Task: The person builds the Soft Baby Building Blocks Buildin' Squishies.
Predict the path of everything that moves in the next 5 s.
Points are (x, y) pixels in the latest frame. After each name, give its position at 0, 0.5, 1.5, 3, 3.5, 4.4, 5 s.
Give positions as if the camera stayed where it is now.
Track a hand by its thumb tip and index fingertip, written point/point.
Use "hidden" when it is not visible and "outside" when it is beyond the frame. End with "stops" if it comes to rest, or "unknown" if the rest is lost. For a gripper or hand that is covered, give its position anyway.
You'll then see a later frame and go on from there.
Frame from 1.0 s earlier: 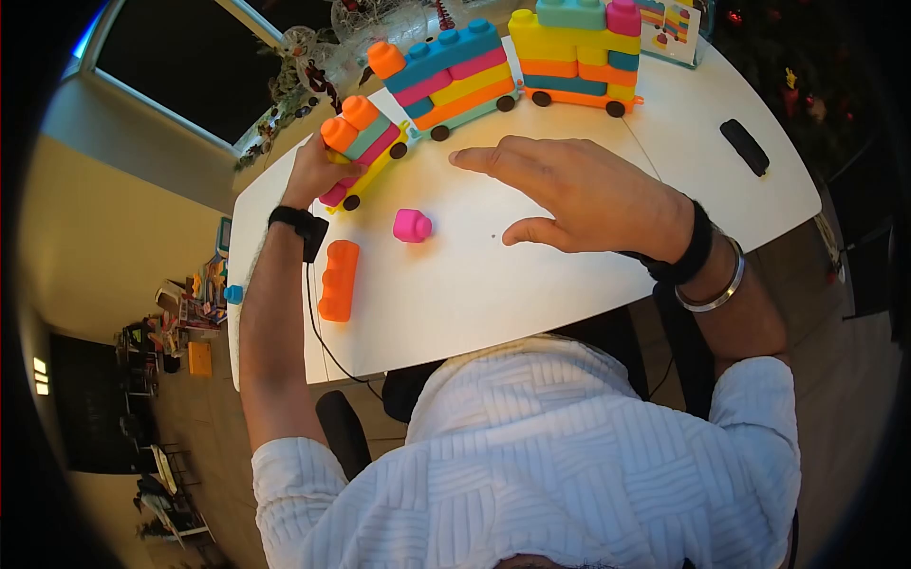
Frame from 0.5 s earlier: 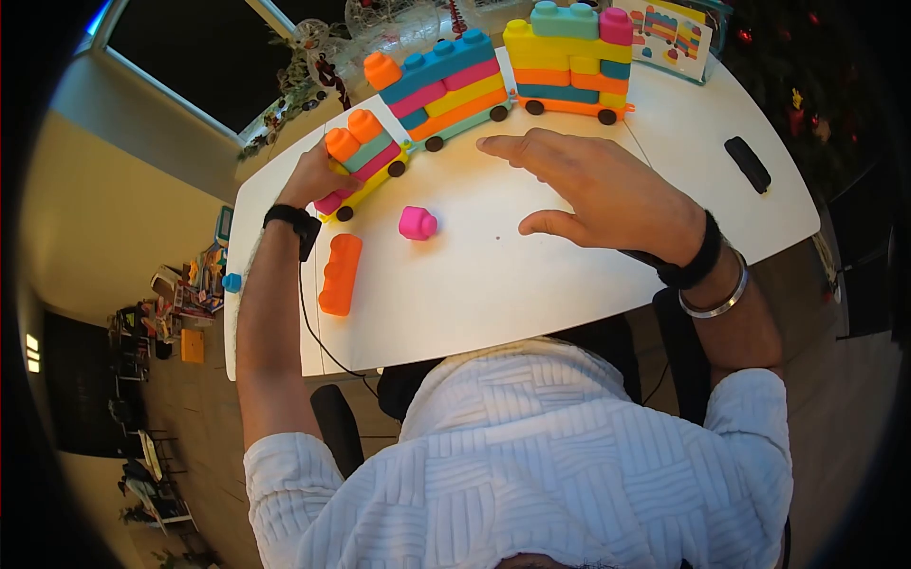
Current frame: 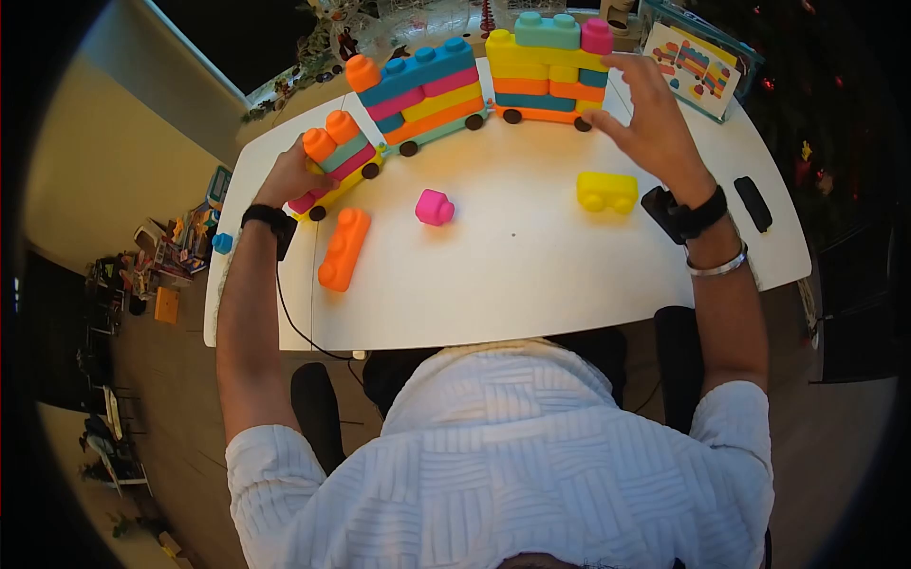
small pink block: (434, 208) (434, 208) (434, 208) (525, 215) (581, 193) (576, 210) (572, 210)
yellow two-stud block: (606, 192) (606, 192) (594, 151) (554, 188) stops
small blue block: (222, 243) (222, 243) (222, 243) (222, 243) (222, 243) (223, 224) (243, 190)
left hand: (335, 181)/(322, 133) (336, 180)/(323, 135) (355, 236)/(341, 199) (492, 251)/(505, 208) (298, 199)/(301, 176) (233, 217)/(218, 202) (243, 181)/(233, 174)
right hand: (591, 111)/(606, 52) (582, 83)/(585, 59) (604, 192)/(585, 158) (532, 237)/(522, 182) (584, 202)/(573, 168) (582, 219)/(571, 187) (578, 222)/(573, 189)

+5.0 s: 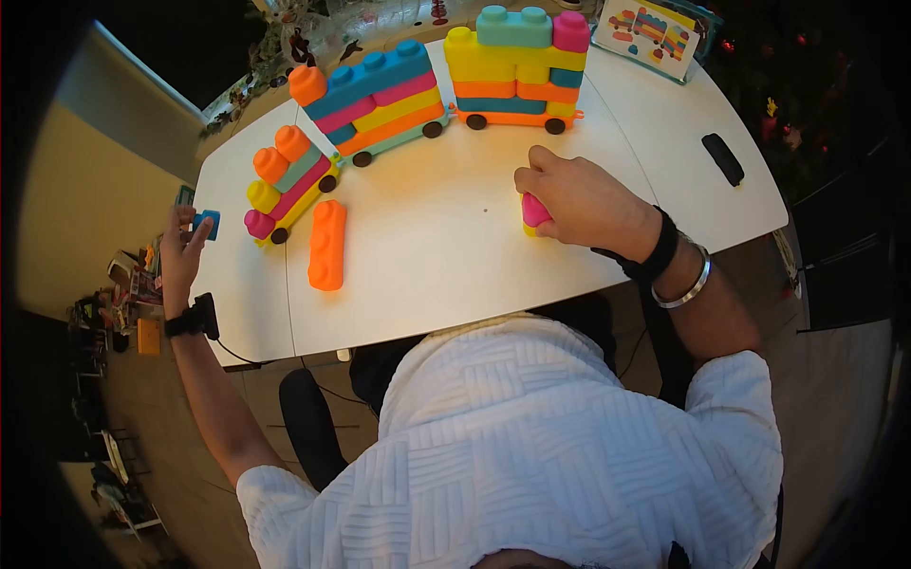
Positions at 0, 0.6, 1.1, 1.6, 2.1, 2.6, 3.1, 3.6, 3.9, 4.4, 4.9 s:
small blue block: (206, 225) (437, 270) stops
left hand: (204, 217)/(194, 210) (442, 284)/(435, 250) (424, 334)/(405, 311) (429, 349)/(411, 340) (440, 369)/(427, 363) (437, 362)/(429, 355) stops
right hand: (542, 223)/(534, 191) (543, 228)/(531, 188) (542, 226)/(529, 188) (530, 242)/(532, 188) (493, 366)/(511, 344) (503, 350)/(511, 334) (504, 349)/(511, 331) (504, 348)/(512, 330) (504, 348)/(512, 331) (505, 349)/(512, 331) (572, 270)/(573, 242)

